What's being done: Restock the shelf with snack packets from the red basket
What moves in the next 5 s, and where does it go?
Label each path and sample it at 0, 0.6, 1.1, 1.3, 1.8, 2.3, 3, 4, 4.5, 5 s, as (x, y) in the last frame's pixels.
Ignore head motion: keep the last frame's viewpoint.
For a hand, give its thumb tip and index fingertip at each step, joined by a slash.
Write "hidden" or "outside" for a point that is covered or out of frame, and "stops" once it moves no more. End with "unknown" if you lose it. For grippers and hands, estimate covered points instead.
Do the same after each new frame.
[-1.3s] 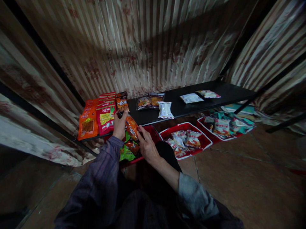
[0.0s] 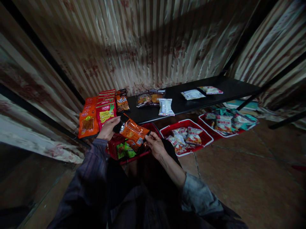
orange and black snack packet: (133, 130) (133, 130) (135, 129) (134, 130) (135, 131) (132, 131) (141, 127) (136, 125) (134, 126) (133, 117)
left hand: (121, 120)/(121, 117) (122, 119)/(119, 117) (121, 122)/(120, 122) (121, 121)/(119, 122) (120, 122)/(118, 122) (123, 122)/(120, 122) (131, 119)/(129, 121) (133, 140)/(133, 133) (133, 142)/(133, 135) (129, 131)/(127, 124)
right hand: (146, 136)/(149, 135) (148, 133)/(150, 136) (148, 130)/(152, 135) (149, 131)/(152, 135) (149, 131)/(152, 134) (139, 137)/(138, 127) (144, 134)/(146, 125) (138, 140)/(140, 121) (139, 140)/(139, 124) (135, 128)/(137, 116)

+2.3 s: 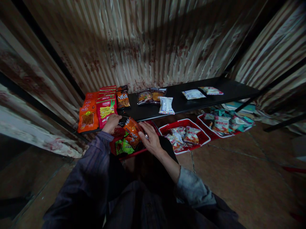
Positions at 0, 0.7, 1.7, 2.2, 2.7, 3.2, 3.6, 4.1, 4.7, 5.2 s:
orange and black snack packet: (132, 127) (141, 124) (137, 121) (135, 122) (134, 114) (128, 100) (124, 100) stops
left hand: (124, 118)/(121, 118) (132, 115)/(130, 117) (133, 136)/(134, 130) (133, 138)/(133, 132) (129, 128)/(127, 120) (126, 114)/(124, 107) (128, 116)/(126, 109) (128, 117)/(126, 110) (128, 117)/(126, 110) (127, 109)/(125, 103)
right hand: (140, 134)/(139, 123) (144, 131)/(147, 122) (138, 136)/(141, 118) (139, 137)/(140, 121) (136, 125)/(138, 113) (131, 110)/(133, 100) (129, 109)/(130, 100) (129, 111)/(129, 103) (129, 110)/(131, 103) (129, 107)/(129, 100)

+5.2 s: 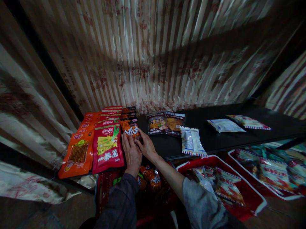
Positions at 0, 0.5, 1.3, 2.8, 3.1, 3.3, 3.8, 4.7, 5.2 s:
left hand: (135, 143)/(132, 134) (134, 143)/(131, 134) (134, 144)/(130, 134) (136, 142)/(129, 133) (136, 142)/(128, 133) (135, 143)/(128, 133) (136, 150)/(135, 140) (133, 203)/(135, 199) unknown
right hand: (136, 140)/(137, 129) (137, 135)/(140, 127) (136, 125)/(136, 123) (140, 111)/(134, 113) (144, 114)/(140, 114) (145, 119)/(142, 117) (149, 160)/(145, 151) (145, 221)/(141, 223) (145, 219)/(140, 219)

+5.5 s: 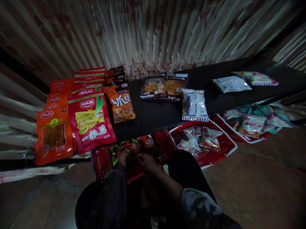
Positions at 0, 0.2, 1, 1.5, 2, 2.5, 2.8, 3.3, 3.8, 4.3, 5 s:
orange and black snack packet: (133, 147) (133, 147) (133, 155) (132, 162) (134, 183) (132, 188) (131, 196) (133, 195) (135, 208) outside outside
right hand: (139, 159)/(136, 158) (140, 157)/(138, 157) (140, 158)/(137, 156) (137, 159)/(138, 147) (137, 186)/(135, 152) (129, 180)/(131, 167) (129, 188)/(128, 177) unknown

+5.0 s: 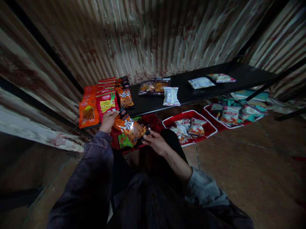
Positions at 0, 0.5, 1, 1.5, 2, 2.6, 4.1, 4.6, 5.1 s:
orange and black snack packet: (131, 128) (131, 128) (135, 122) (137, 119) (143, 126) (140, 125) (137, 114) (125, 116) (138, 138)
left hand: (120, 111)/(119, 114) (121, 109)/(119, 111) (116, 111)/(119, 113) (136, 126)/(136, 125) (138, 135)/(137, 131) (138, 140)/(135, 135) (134, 130)/(128, 122) (130, 126)/(124, 119) (135, 139)/(134, 131)
right hand: (143, 136)/(145, 134) (144, 138)/(144, 134) (146, 134)/(148, 131) (144, 134)/(147, 131) (149, 111)/(147, 111) (145, 107)/(147, 110) (138, 124)/(141, 115) (133, 140)/(132, 126) (137, 117)/(136, 115)

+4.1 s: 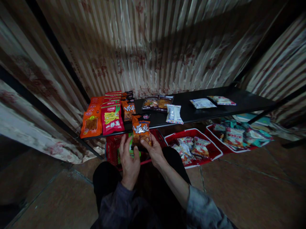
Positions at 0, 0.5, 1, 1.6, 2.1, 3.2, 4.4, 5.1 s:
orange and black snack packet: (142, 130) (130, 131) (140, 156) (139, 153) (130, 145) (130, 141) (140, 140) (143, 143)
left hand: (137, 146)/(132, 137) (134, 142)/(128, 133) (138, 157)/(137, 147) (137, 162)/(135, 149) (127, 152)/(126, 145) (135, 154)/(125, 141) (138, 157)/(134, 150) (140, 158)/(135, 151)
right hand: (142, 140)/(145, 131) (135, 157)/(135, 142) (141, 133)/(140, 130) (141, 128)/(143, 127) (137, 144)/(136, 136) (130, 153)/(131, 138) (146, 141)/(144, 139) (148, 141)/(146, 139)

